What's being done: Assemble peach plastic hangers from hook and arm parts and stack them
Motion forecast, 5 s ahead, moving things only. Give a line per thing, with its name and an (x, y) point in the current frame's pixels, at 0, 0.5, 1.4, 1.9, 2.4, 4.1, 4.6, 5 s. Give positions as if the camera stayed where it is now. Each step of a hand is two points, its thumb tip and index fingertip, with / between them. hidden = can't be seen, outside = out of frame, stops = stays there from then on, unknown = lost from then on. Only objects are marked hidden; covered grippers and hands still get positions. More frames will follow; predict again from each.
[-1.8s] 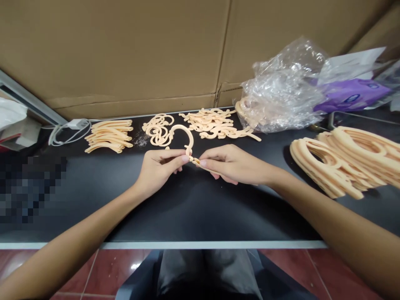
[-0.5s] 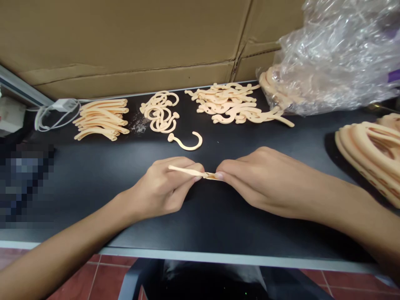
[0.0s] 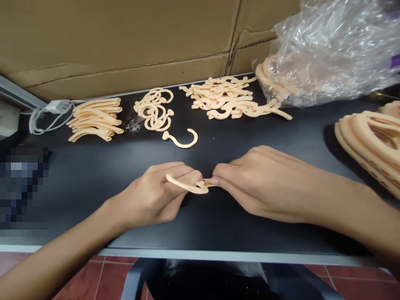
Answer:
peach plastic hanger hook: (186, 187) (190, 194) (198, 183) (191, 150) (160, 117) (134, 73) hidden hidden
peach plastic hanger arm: (211, 182) (210, 179) (210, 179) (212, 177) (207, 153) (61, 107) hidden hidden
left hand: (190, 183)/(195, 194) (187, 185)/(203, 185) (188, 185)/(207, 181) (198, 174)/(201, 180) (169, 142)/(184, 144) (139, 117)/(133, 112) unknown
right hand: (224, 180)/(233, 189) (225, 178)/(233, 187) (227, 179)/(231, 189) (209, 172)/(226, 186) (204, 161)/(214, 169) (131, 180)/(131, 171) unknown

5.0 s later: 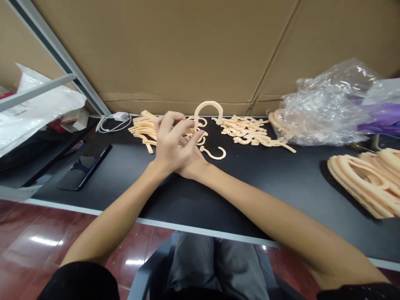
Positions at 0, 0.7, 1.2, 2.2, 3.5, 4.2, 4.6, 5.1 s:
peach plastic hanger hook: hidden (215, 123) (222, 138) (221, 146) (230, 155) (227, 148) (226, 148) (226, 153)
peach plastic hanger arm: hidden (171, 140) (181, 148) (202, 160) hidden hidden hidden hidden
peach plastic hanger arm: hidden (202, 169) (218, 166) (227, 164) (227, 171) stops

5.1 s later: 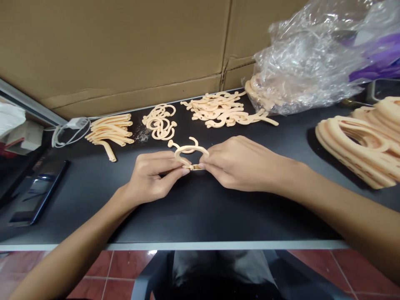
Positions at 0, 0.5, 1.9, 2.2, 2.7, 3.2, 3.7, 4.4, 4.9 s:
peach plastic hanger hook: (189, 149) (191, 149) (192, 155) (192, 152) (187, 145) (144, 105) (157, 115) (161, 117) (161, 116)
peach plastic hanger arm: (198, 167) (200, 173) (200, 169) (209, 168) (202, 163) (198, 142) (201, 151) stops
left hand: (189, 170)/(194, 172) (191, 176)/(198, 176) (191, 173)/(195, 171) (190, 170)/(196, 174) (185, 162)/(190, 164) (168, 141)/(168, 140) (174, 148)/(173, 147) (175, 150)/(176, 150) (175, 150)/(175, 150)
right hand: (208, 163)/(214, 172) (208, 168)/(218, 180) (205, 169)/(219, 177) (204, 173)/(208, 184) (200, 165)/(198, 167) (222, 120)/(221, 123) (218, 124)/(215, 129) (212, 128)/(213, 131) (216, 122)/(216, 124)

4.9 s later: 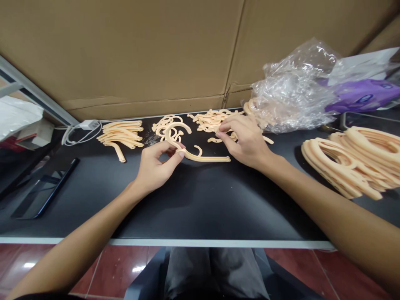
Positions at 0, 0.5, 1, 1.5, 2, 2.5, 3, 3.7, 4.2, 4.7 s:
peach plastic hanger hook: (176, 125) (167, 121) (159, 142) (155, 143) (152, 146) (150, 154) (150, 149) (151, 141) stops
peach plastic hanger arm: hidden hidden (130, 171) (150, 164) (147, 164) (143, 164) (143, 163) stops
peach plastic hanger arm: (208, 158) (203, 156) (187, 160) (199, 158) (200, 157) (204, 157) (209, 158) (211, 161) stops
wavy peach hanger end piece: (221, 133) (217, 133) (206, 155) (208, 156) (218, 153) (219, 153) (223, 157) (224, 161) (225, 164) (226, 165)
left hand: (185, 154)/(184, 155) (180, 150)/(179, 149) (173, 143)/(158, 124) (200, 182)/(211, 177) (203, 158)/(211, 149) (201, 158)/(204, 161) (201, 160)/(205, 162) (208, 161)/(206, 164) (207, 163)/(207, 167) (208, 163)/(208, 167)
right hand: (220, 134)/(219, 136) (218, 139)/(213, 136) (207, 157)/(207, 160) (204, 158)/(204, 162) (207, 158)/(207, 164) (211, 156)/(210, 161) (217, 156)/(221, 162) (219, 159)/(225, 167) (220, 160)/(226, 169) (223, 161)/(227, 170)

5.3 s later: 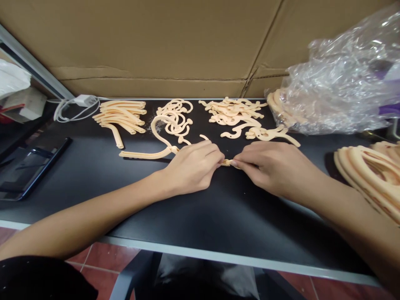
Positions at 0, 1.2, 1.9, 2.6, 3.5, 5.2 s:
peach plastic hanger hook: (155, 126) (154, 128) (154, 129) (156, 136) (160, 148) hidden
peach plastic hanger arm: (146, 155) (149, 149) (147, 151) (140, 164) (130, 173) hidden
wavy peach hanger end piece: (234, 163) (231, 167) (234, 167) (260, 159) (266, 160) hidden
wavy peach hanger end piece: hidden hidden hidden (268, 134) (258, 129) (250, 177)
left hand: (219, 161)/(218, 165) (218, 162)/(218, 167) (221, 163)/(221, 164) (223, 164)/(227, 162) (211, 167)/(221, 162) unknown
right hand: (234, 162)/(239, 172) (246, 169)/(243, 179) (235, 167)/(243, 175) (266, 132)/(260, 137) (263, 129)/(258, 134) (234, 161)/(235, 167)

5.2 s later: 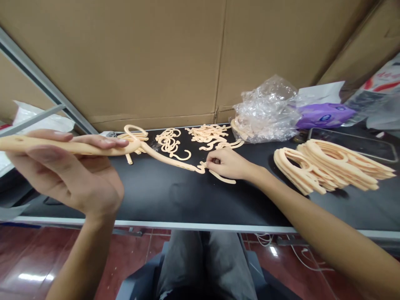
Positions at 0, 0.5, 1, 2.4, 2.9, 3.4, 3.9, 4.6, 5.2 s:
peach plastic hanger hook: hidden (132, 156) (146, 171) (55, 191) (99, 206) (74, 187) (201, 123) (219, 112) (176, 146)
peach plastic hanger arm: hidden (89, 170) (129, 201) (108, 222) (155, 230) (133, 203) (184, 160) (247, 173) (187, 165)
peach plastic hanger arm: hidden (166, 168) (178, 179) (130, 177) (160, 183) (124, 163) (176, 137) (190, 154) (160, 174)
wavy peach hanger end piece: hidden (204, 168) (211, 168) (162, 132) (171, 147) (124, 127) (166, 122) (150, 151) (120, 193)
wavy peach hanger end piece: (219, 175) (220, 174) (225, 168) (222, 169) (221, 171) (218, 168) (210, 170) (237, 162) (214, 178)
right hand: (207, 165)/(209, 170) (210, 163)/(210, 168) (216, 156)/(217, 161) (213, 158)/(216, 164) (211, 159)/(214, 164) (212, 159)/(215, 163) (202, 157)/(202, 159) (226, 153)/(231, 163) (200, 166)/(203, 169)

